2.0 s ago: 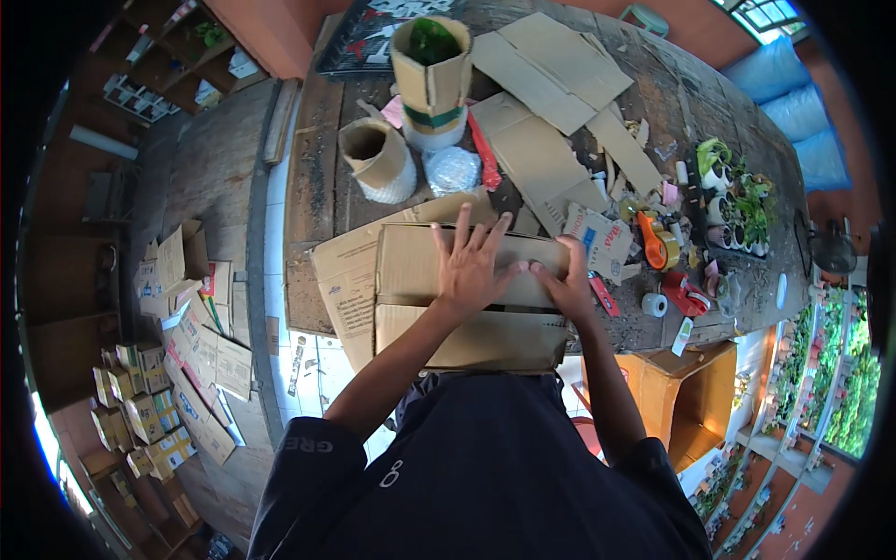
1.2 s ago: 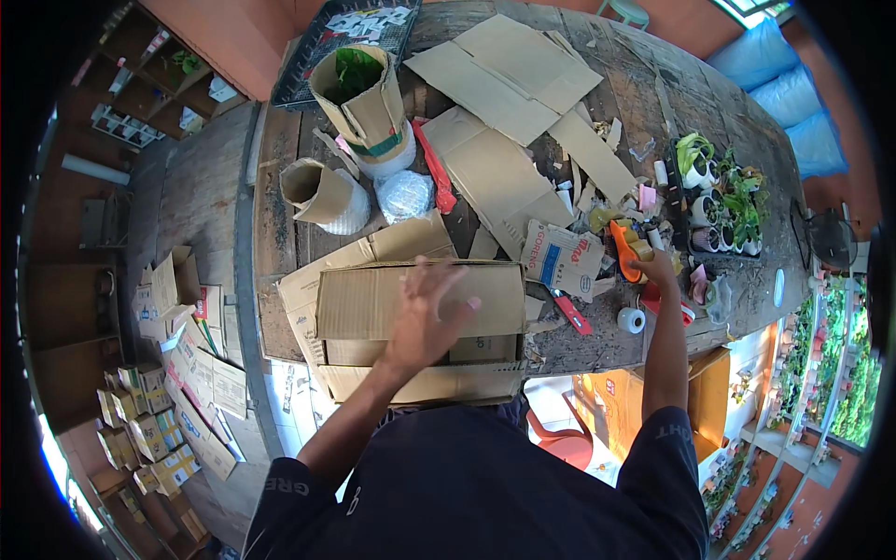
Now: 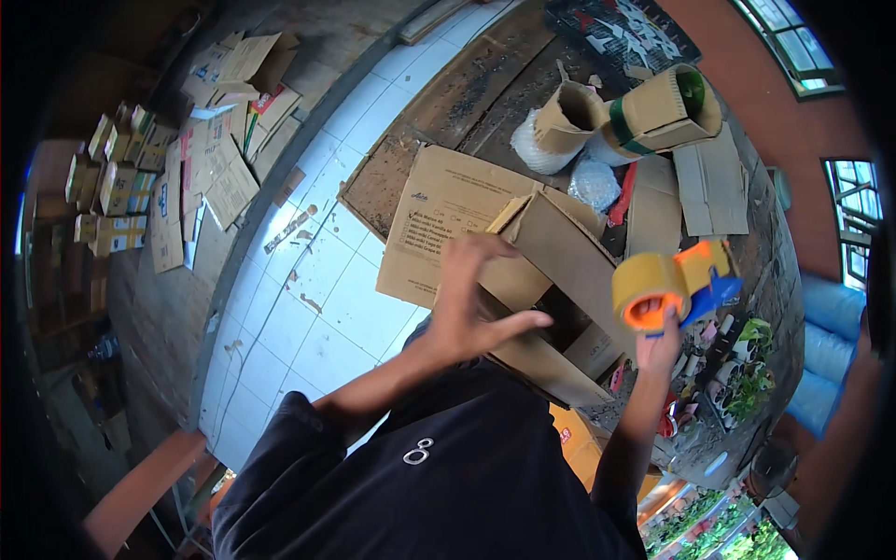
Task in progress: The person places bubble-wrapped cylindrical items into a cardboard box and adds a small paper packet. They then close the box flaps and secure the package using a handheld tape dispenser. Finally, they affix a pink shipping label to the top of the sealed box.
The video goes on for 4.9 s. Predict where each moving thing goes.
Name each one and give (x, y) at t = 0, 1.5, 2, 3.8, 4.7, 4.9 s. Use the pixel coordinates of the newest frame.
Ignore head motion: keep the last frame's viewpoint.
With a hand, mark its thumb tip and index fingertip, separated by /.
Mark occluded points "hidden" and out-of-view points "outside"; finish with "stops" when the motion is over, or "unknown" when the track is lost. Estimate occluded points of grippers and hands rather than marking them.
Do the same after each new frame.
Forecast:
cardboard box: (549, 297) (549, 297) (549, 297) (544, 296) (533, 315) (540, 311)
orange and blue tape dispenser: (675, 287) (535, 302) (526, 291) (529, 302) (577, 326) (581, 328)
left hand: (544, 323)/(517, 252) (438, 205)/(427, 197) (450, 200)/(441, 196) (578, 260)/(594, 253) (613, 268)/(599, 261) (669, 318)/(653, 318)
right hand: (657, 307)/(659, 283) (544, 342)/(568, 296) (543, 325)/(555, 286) (540, 335)/(547, 298) (574, 363)/(573, 319) (569, 362)/(571, 320)

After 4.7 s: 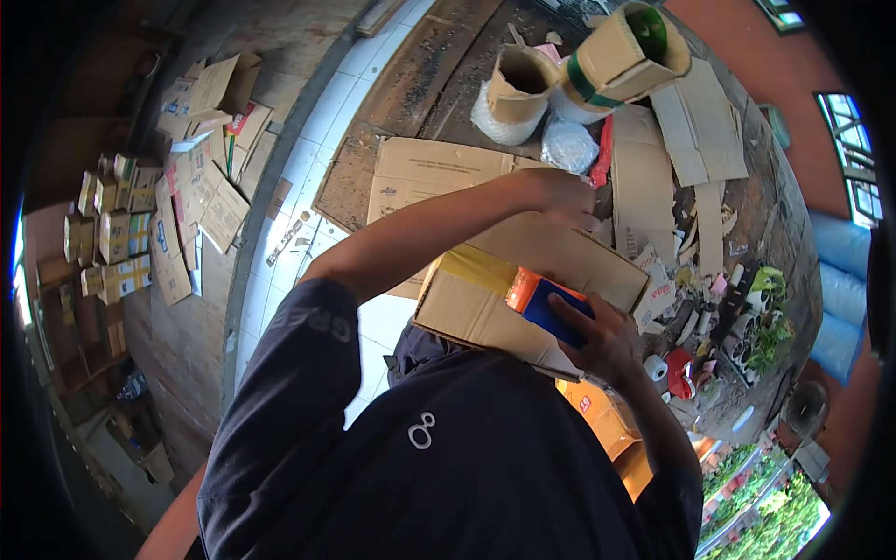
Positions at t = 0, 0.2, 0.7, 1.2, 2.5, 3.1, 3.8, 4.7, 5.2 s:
cardboard box: (525, 291) (537, 286) (524, 287) (541, 288) (564, 286) (574, 286) (575, 288) (499, 261) (495, 253)
orange and blue tape dispenser: (552, 307) (549, 310) (585, 330) (645, 356) (649, 367) (642, 370) (612, 332) (609, 340) (596, 337)
left hand: (595, 235)/(582, 228) (666, 280)/(651, 281) (634, 300)/(634, 299) (629, 302)/(614, 298) (594, 359)/(619, 311) (591, 349)/(614, 316) (594, 326)/(616, 305) (483, 223)/(427, 175) (436, 196)/(415, 197)
right hand: (564, 341)/(552, 297) (558, 341)/(550, 298) (583, 360)/(589, 324) (642, 377)/(652, 353) (644, 389)/(657, 363) (637, 390)/(652, 367) (604, 351)/(614, 335) (606, 354)/(618, 341) (599, 355)/(590, 334)

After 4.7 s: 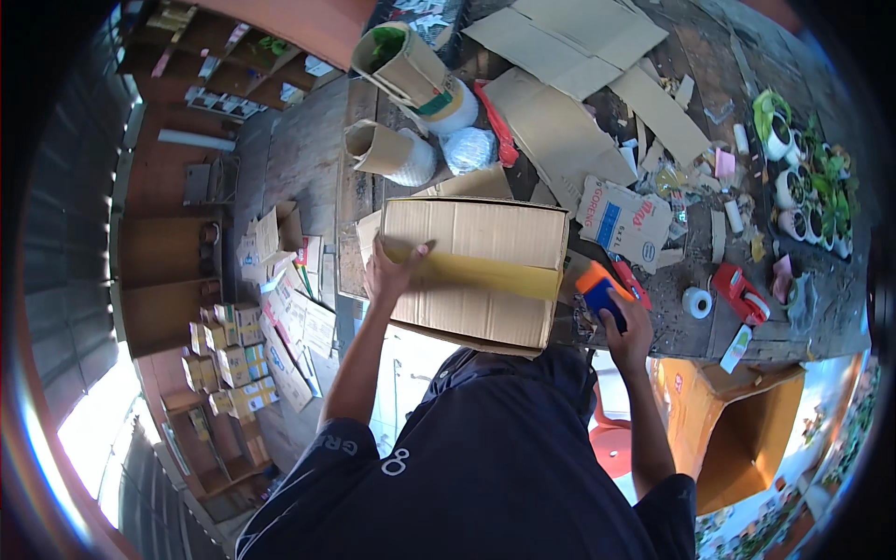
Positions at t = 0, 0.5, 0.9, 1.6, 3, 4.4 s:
cardboard box: (472, 273) (478, 269) (485, 267) (493, 263) (397, 251) (397, 251)
orange and blue tape dispenser: (602, 295) (589, 300) (601, 261) (609, 321) (492, 318) (395, 244)
left hand: (424, 250)/(378, 237) (387, 248)/(392, 256) (410, 307)/(413, 312) (421, 233)/(419, 221) (417, 266)/(430, 286) (471, 223)/(482, 231)
right hand: (607, 313)/(614, 292) (598, 317)/(584, 300) (612, 271)/(596, 256) (617, 340)/(592, 305) (475, 355)/(499, 301) (401, 267)/(390, 219)

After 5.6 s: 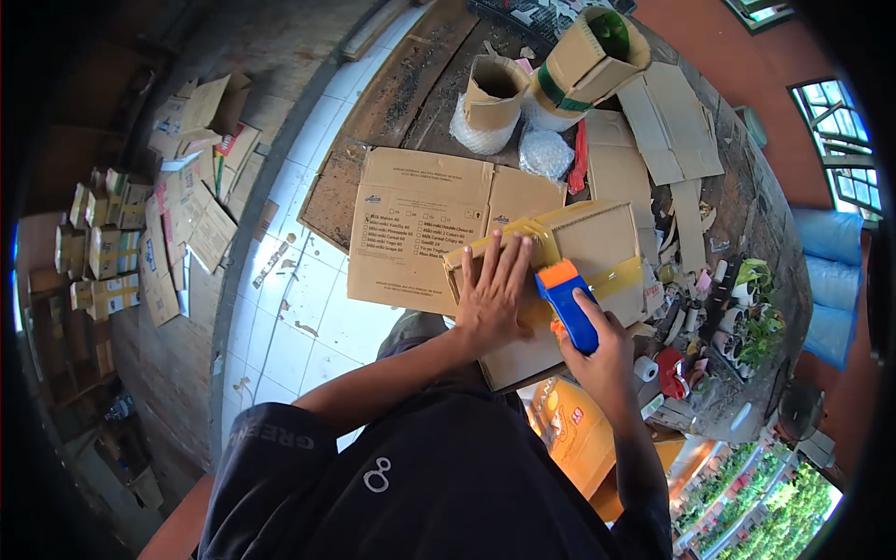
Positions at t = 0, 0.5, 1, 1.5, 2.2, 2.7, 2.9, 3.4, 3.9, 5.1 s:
cardboard box: (549, 291) (567, 306) (569, 307) (577, 315) (575, 317) (587, 324) (583, 321) (580, 320) (579, 321) (574, 310)
orange and blue tape dispenser: (568, 307) (595, 355) (611, 435) (631, 450) (619, 455) (607, 426) (608, 425) (613, 427) (608, 415) (625, 423)
left hand: (530, 337)/(524, 240) (522, 324)/(518, 230) (513, 315)/(512, 220) (542, 354)/(532, 305) (540, 349)/(538, 305) (563, 349)/(565, 305) (592, 330)/(604, 293) (588, 324)/(602, 286) (586, 326)/(602, 287) (561, 333)/(571, 295)
right hand: (567, 338)/(580, 290) (560, 339)/(573, 296) (574, 403)/(591, 366) (581, 399)/(598, 368) (571, 423)/(590, 396) (553, 396)/(569, 369) (549, 390)/(566, 365) (546, 402)/(568, 381) (543, 392)/(561, 369) (568, 388)/(592, 373)

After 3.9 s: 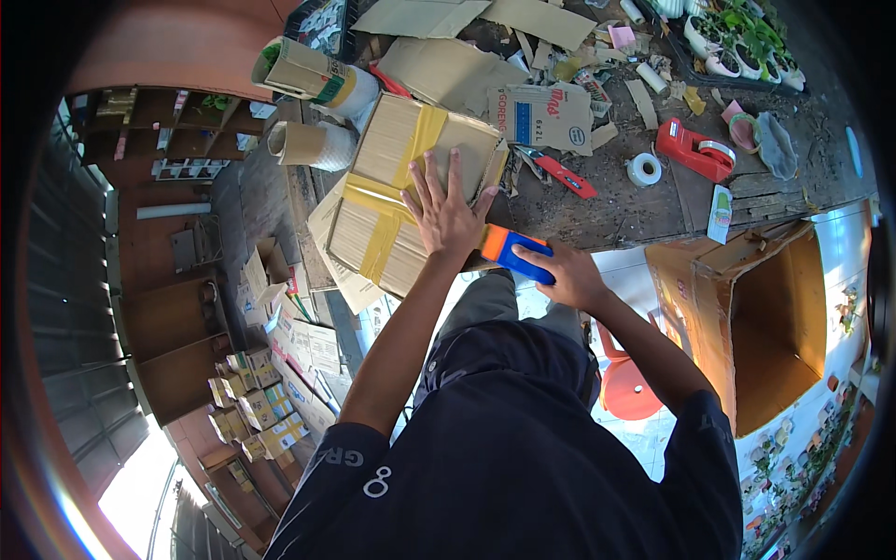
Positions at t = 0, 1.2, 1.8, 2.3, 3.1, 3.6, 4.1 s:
cardboard box: (414, 199) (411, 194) (421, 195) (430, 197) (439, 200) (411, 157) (383, 161)
orange and blue tape dispenser: (517, 253) (577, 245) (602, 175) (578, 156) (571, 152) stops
left hand: (493, 192)/(454, 152) (477, 217)/(444, 183) (384, 181)/(353, 175) (370, 173)/(375, 175) (367, 176)/(393, 181) (325, 189)/(356, 178) (343, 180)/(354, 158)
right hand: (538, 285)/(517, 248) (565, 262)/(571, 226) (597, 203)/(597, 182) (576, 194)/(573, 170) (505, 201)/(489, 218) (509, 214)/(512, 193) (425, 173)/(455, 135)

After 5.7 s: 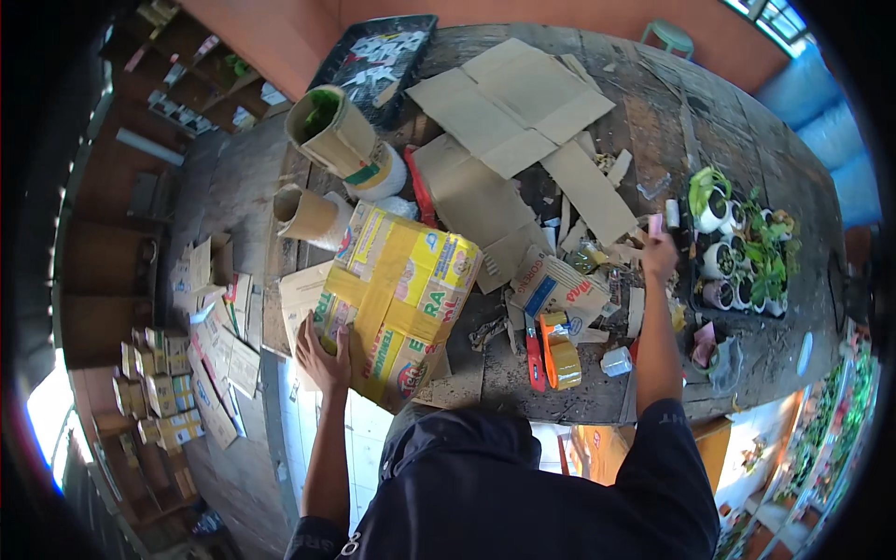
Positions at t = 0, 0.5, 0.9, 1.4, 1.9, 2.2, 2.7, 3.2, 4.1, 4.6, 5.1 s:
cardboard box: (395, 304) (382, 312) (375, 312) (382, 308) (385, 310) (391, 308) (393, 310) (393, 307) (387, 306) stops
pink paper label: (655, 225) (463, 345) (421, 271) (434, 266) stops
left hand: (341, 331)/(310, 315) (457, 344)/(459, 330) (414, 284)/(409, 266) (441, 285)/(429, 252) (444, 290)/(425, 251) (442, 286)/(427, 240) (434, 288)/(419, 243) (436, 289)/(421, 245) (449, 295)/(429, 244) stops
right hand: (649, 237)/(655, 240) (505, 339)/(500, 339) (465, 273)/(459, 270) (471, 280)/(464, 271) (449, 285)/(457, 272) (453, 292)/(453, 272) (653, 357)/(647, 358) (646, 347)/(638, 347) (496, 303)/(502, 306) (469, 278)/(481, 278) (465, 273)/(482, 272)

